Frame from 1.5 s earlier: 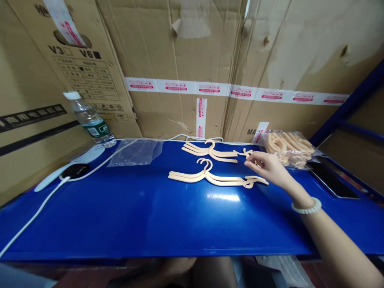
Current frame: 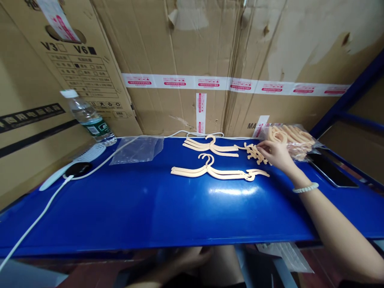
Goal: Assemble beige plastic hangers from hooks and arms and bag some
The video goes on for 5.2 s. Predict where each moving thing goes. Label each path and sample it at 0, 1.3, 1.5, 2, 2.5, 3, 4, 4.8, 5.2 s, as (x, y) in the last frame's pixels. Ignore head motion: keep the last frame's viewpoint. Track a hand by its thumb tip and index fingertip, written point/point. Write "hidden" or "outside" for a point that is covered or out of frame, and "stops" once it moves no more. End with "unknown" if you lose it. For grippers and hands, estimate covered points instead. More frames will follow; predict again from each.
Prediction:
beige plastic hanger: (211, 148) (211, 148) (210, 145) (199, 146) (202, 156) (204, 157) (206, 167) (205, 159) (206, 160)
beige hanger end piece: (259, 149) (250, 143) (257, 136) (255, 148) (247, 151) (248, 151) (254, 170) (250, 161) (251, 161)
left hand: (215, 261)/(222, 247) (193, 149)/(194, 149) (192, 147)/(192, 147) (184, 160)/(189, 157) (184, 163)/(189, 163) (185, 164)/(190, 164) (185, 177)/(182, 180) (186, 170)/(188, 170) (186, 168)/(189, 168)
right hand: (257, 147)/(256, 149) (251, 144)/(252, 144) (253, 140)/(257, 146) (244, 157)/(245, 152) (238, 157)/(241, 161) (237, 158)/(243, 160) (257, 176)/(259, 177) (253, 165)/(253, 163) (258, 156)/(262, 160)

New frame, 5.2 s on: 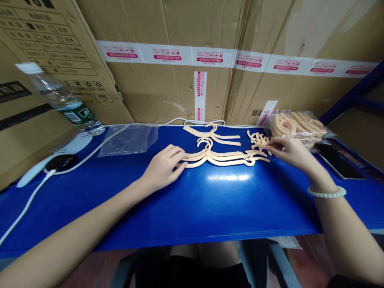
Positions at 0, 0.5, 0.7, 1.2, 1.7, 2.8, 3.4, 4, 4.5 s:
beige plastic hanger: (212, 136) (212, 136) (212, 136) (212, 136) (212, 136) (209, 133) (198, 143) (204, 154) (203, 154)
beige hanger end piece: hidden hidden hidden hidden (254, 129) (249, 127) (266, 133) (254, 140) (253, 142)
left hand: (185, 161)/(188, 161) (181, 156)/(186, 157) (181, 156)/(186, 157) (181, 155)/(186, 157) (178, 151)/(183, 148) (192, 131)/(194, 130) (183, 158)/(189, 155) (184, 161)/(189, 159) (184, 162)/(190, 159)
right hand: (265, 148)/(269, 152) (278, 150)/(277, 152) (271, 144)/(272, 148) (254, 142)/(256, 137) (252, 134)/(249, 130) (250, 128)/(251, 126) (250, 149)/(251, 147) (245, 153)/(246, 156) (242, 155)/(244, 157)

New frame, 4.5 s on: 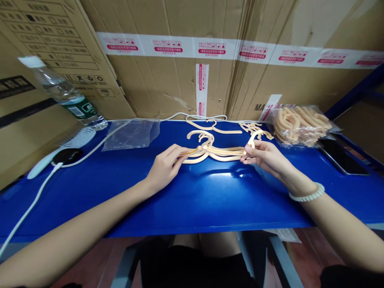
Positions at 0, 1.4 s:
beige plastic hanger: (208, 155) (209, 165)
beige hanger end piece: (255, 136) (257, 149)
left hand: (186, 156)/(192, 153) (188, 167)/(187, 169)
right hand: (244, 149)/(246, 152) (262, 162)/(261, 160)

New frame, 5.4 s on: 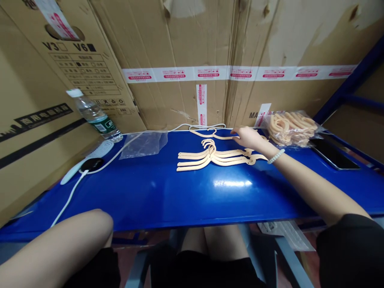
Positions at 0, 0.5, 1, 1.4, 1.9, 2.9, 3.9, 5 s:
beige plastic hanger: (213, 135) (213, 136) (217, 135) (230, 124) (210, 149) stops
right hand: (234, 137)/(231, 135) (234, 139)/(232, 139) (238, 136)/(235, 136) (251, 137)/(253, 138) (235, 155)/(236, 157) (260, 135)/(259, 136) (242, 147)/(244, 150) (256, 139)/(256, 139)

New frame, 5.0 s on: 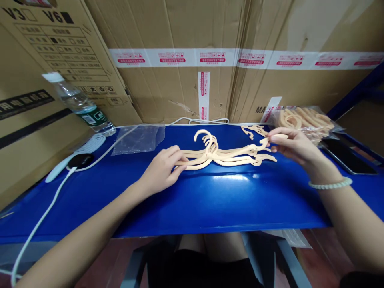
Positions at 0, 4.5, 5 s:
beige plastic hanger: (212, 150) (215, 142) (215, 142)
left hand: (186, 164)/(187, 165) (243, 151)/(251, 155) (216, 183)/(222, 185)
right hand: (268, 140)/(267, 138) (250, 134)/(249, 137) (254, 137)/(253, 138)

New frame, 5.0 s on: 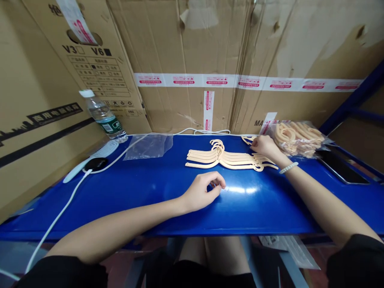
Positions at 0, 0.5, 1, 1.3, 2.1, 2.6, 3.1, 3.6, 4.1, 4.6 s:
beige plastic hanger: (218, 162) (218, 162) (218, 159) (218, 153) (229, 150) (233, 152) (232, 157) (228, 147) (222, 167) (220, 160)
beige plastic hanger: (218, 158) (218, 158) (218, 155) (217, 150) stops
beige plastic hanger: (218, 155) (218, 155) (218, 152) (217, 147) stops
beige plastic hanger: (218, 153) (218, 153) (218, 150) (217, 144) stops
beige plastic hanger: (218, 150) (218, 150) (218, 147) (217, 142) stops
beige hanger end piece: (250, 142) (204, 163) (180, 150) (174, 147) (179, 151) (181, 153) (181, 154) (175, 156) (179, 172) (179, 168)
left hand: (219, 186)/(224, 188) (222, 170)/(217, 168) (202, 153)/(195, 155) (195, 153)/(191, 153) (195, 153)/(189, 157) (194, 155)/(188, 157) (196, 160)/(188, 161) (195, 157)/(188, 158) (218, 203)/(222, 186) (216, 198)/(218, 181)
right hand: (253, 147)/(252, 148) (223, 166)/(223, 169) (221, 176)/(219, 154) (228, 159)/(226, 146) (244, 158)/(243, 152) (245, 159)/(243, 157) (245, 161)/(241, 159) (243, 158)/(242, 156) (239, 175)/(241, 177) (238, 165)/(238, 165)

